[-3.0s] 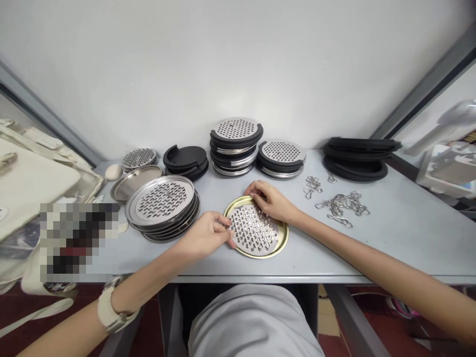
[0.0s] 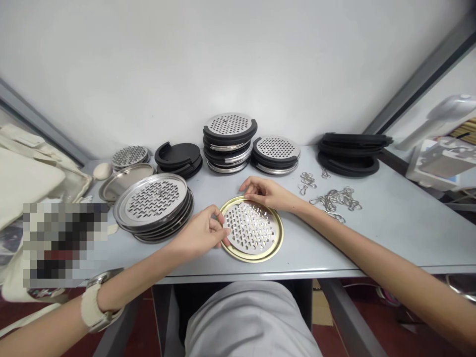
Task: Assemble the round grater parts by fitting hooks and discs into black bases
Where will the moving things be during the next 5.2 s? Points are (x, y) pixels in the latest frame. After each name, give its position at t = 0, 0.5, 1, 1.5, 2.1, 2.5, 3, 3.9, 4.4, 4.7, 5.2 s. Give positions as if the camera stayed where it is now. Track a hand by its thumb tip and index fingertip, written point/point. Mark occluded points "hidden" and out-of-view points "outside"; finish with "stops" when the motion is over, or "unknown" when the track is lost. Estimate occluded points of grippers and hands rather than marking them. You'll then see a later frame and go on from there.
spiked silver inner disc: (249, 228) (245, 228) (243, 228) (241, 231) (240, 232) (240, 231) (242, 229) (241, 231) (242, 232) (244, 231) (248, 229)
left hand: (232, 230)/(225, 225) (225, 228)/(221, 224) (222, 230)/(221, 229) (220, 236)/(220, 238) (218, 239)/(217, 238) (219, 240)/(220, 244) (227, 252)/(230, 242) (230, 256)/(234, 256) (225, 260)/(230, 253) (226, 259)/(230, 253) (229, 260)/(232, 249)
right hand: (245, 197)/(242, 193) (244, 239)/(230, 208) (242, 245)/(227, 204) (242, 259)/(224, 201) (239, 261)/(225, 202) (239, 259)/(224, 204) (240, 256)/(226, 201) (243, 260)/(223, 205) (243, 256)/(227, 215) (239, 239)/(226, 205) (253, 184)/(243, 189)

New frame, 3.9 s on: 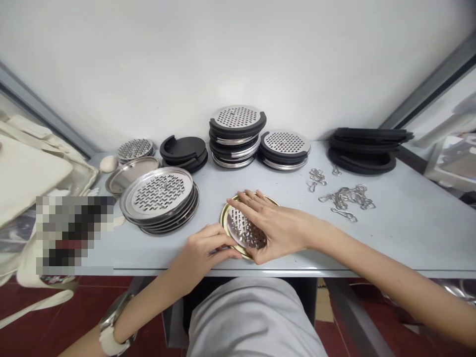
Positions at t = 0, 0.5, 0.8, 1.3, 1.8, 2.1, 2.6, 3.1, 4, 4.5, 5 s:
left hand: (236, 252)/(240, 252) (231, 256)/(236, 249) (232, 255)/(236, 249) (235, 255)/(238, 245) (237, 254)/(240, 240) (238, 253)/(234, 235) (237, 254)/(235, 238) (239, 254)/(235, 238) (239, 251)/(236, 237) (237, 252)/(237, 238) (223, 223)/(224, 209)
right hand: (249, 256)/(230, 200) (249, 252)/(232, 210) (246, 235)/(232, 200) (262, 179)/(250, 184) (262, 182)/(271, 214) (247, 206)/(246, 211) (238, 241)/(230, 192) (235, 245)/(227, 194) (239, 247)/(224, 194) (267, 164)/(256, 187) (229, 250)/(218, 223)

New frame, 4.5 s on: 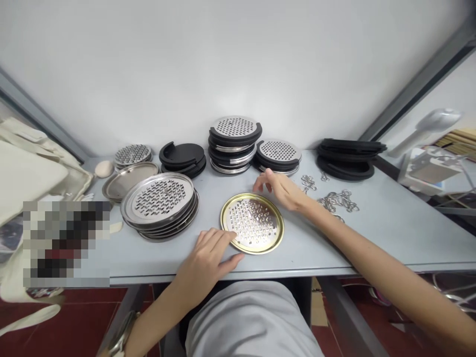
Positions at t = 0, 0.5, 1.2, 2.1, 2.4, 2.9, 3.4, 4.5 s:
perforated silver lid: (158, 199) (158, 199) (158, 199) (158, 199) (159, 197) (150, 193) (203, 227) (253, 211)
left hand: (239, 254)/(238, 241) (227, 226)/(228, 212) (249, 293)/(263, 272) (174, 220)/(178, 197) (170, 220)/(174, 216) (154, 214)/(160, 207) (145, 266)/(157, 256) (220, 204)/(226, 201)
right hand: (265, 171)/(254, 192) (233, 251)/(222, 226) (233, 353)/(258, 312) (296, 197)/(294, 239) (285, 200)/(268, 209) (307, 200)/(286, 236) (309, 197)/(292, 203) (289, 199)/(282, 193)

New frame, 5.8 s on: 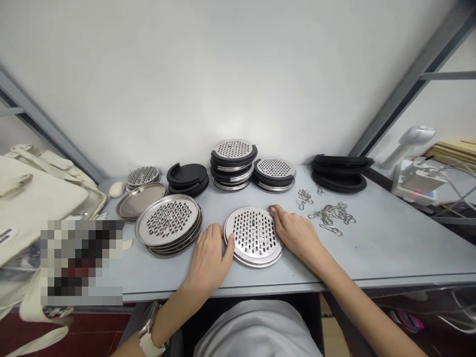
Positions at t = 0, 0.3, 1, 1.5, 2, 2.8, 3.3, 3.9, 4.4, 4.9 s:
gold-rimmed round tray: (254, 243) (254, 243) (254, 243) (254, 243) (255, 242) (263, 224) (277, 208) (293, 241) (283, 242) (284, 245)
perforated silver lid: (254, 234) (253, 232) (253, 233) (253, 234) (255, 235) (261, 218) (277, 203) (297, 237) (286, 239) (286, 240)
black round base: (187, 174) (187, 174) (187, 174) (187, 174) (187, 174) (187, 174) (193, 174) (263, 244) stops
left hand: (230, 235)/(226, 243) (230, 235)/(226, 244) (231, 235)/(228, 225) (231, 236)/(234, 220) (229, 236)/(227, 220) (174, 183)/(182, 182) (160, 194)/(189, 192) (227, 259)/(250, 259) (250, 268)/(256, 240) (250, 268)/(258, 243)
right hand: (273, 210)/(273, 213) (269, 208)/(272, 208) (266, 209)/(271, 201) (267, 208)/(274, 222) (262, 210)/(265, 223) (279, 197)/(265, 203) (301, 188)/(283, 190) (311, 216)/(302, 216) (298, 223)/(295, 219) (295, 221)/(300, 230)

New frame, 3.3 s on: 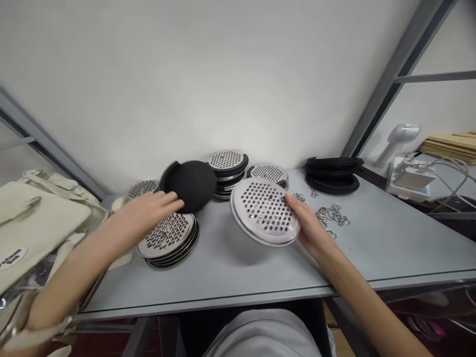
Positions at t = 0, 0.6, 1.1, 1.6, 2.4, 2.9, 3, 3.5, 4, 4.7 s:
gold-rimmed round tray: (264, 215) (286, 247) (278, 249) (279, 251) (280, 251) (279, 250) (280, 250) (282, 251) (284, 251) (271, 260)
perforated silver lid: (266, 210) (290, 243) (281, 245) (281, 246) (283, 247) (281, 247) (282, 247) (284, 248) (285, 247) (272, 256)
black round base: (187, 186) (256, 251) (253, 251) (252, 251) (252, 251) (251, 251) (250, 251) (250, 254) (250, 252) (247, 255)
left hand: (156, 207)/(183, 204) (222, 268)/(244, 267) (244, 276)/(249, 247) (245, 276)/(252, 250) (246, 278)/(257, 253) (245, 278)/(252, 246) (242, 275)/(251, 246) (242, 275)/(250, 250) (248, 270)/(254, 245) (283, 298)/(270, 244)
right hand: (287, 194)/(273, 196) (301, 221)/(295, 220) (290, 228)/(289, 224) (288, 227)/(295, 235) (280, 228)/(287, 210) (286, 280)/(288, 213) (288, 278)/(289, 212) (288, 282)/(283, 213) (287, 258)/(284, 203) (284, 235)/(278, 220)

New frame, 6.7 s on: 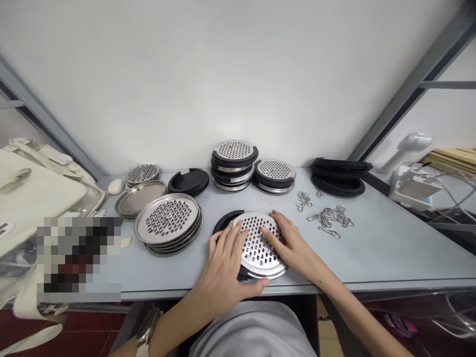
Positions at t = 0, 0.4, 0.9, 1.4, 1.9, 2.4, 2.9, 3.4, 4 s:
gold-rimmed round tray: (258, 247) (256, 247) (247, 249) (247, 248) (246, 247) (243, 240) (242, 239) (242, 239) (238, 233)
perforated silver lid: (258, 242) (256, 242) (248, 244) (248, 243) (247, 242) (244, 235) (243, 235) (243, 235) (238, 228)
black round base: (242, 246) (243, 245) (244, 246) (244, 245) (243, 244) (240, 239) (239, 238) (239, 238) (235, 234)
small metal hook: hidden hidden hidden hidden hidden hidden (296, 203) (289, 203) (283, 208)
left hand: (264, 280)/(251, 234) (255, 275)/(227, 222) (262, 285)/(230, 223) (258, 283)/(230, 225) (260, 283)/(233, 227) (249, 264)/(229, 224) (248, 260)/(234, 227) (248, 262)/(235, 228) (241, 254)/(238, 232)
right hand: (264, 230)/(268, 213) (268, 229)/(277, 213) (255, 232)/(268, 210) (264, 239)/(268, 211) (265, 232)/(267, 212) (276, 229)/(272, 208) (294, 206)/(302, 207) (290, 202)/(299, 213) (285, 209)/(287, 215)

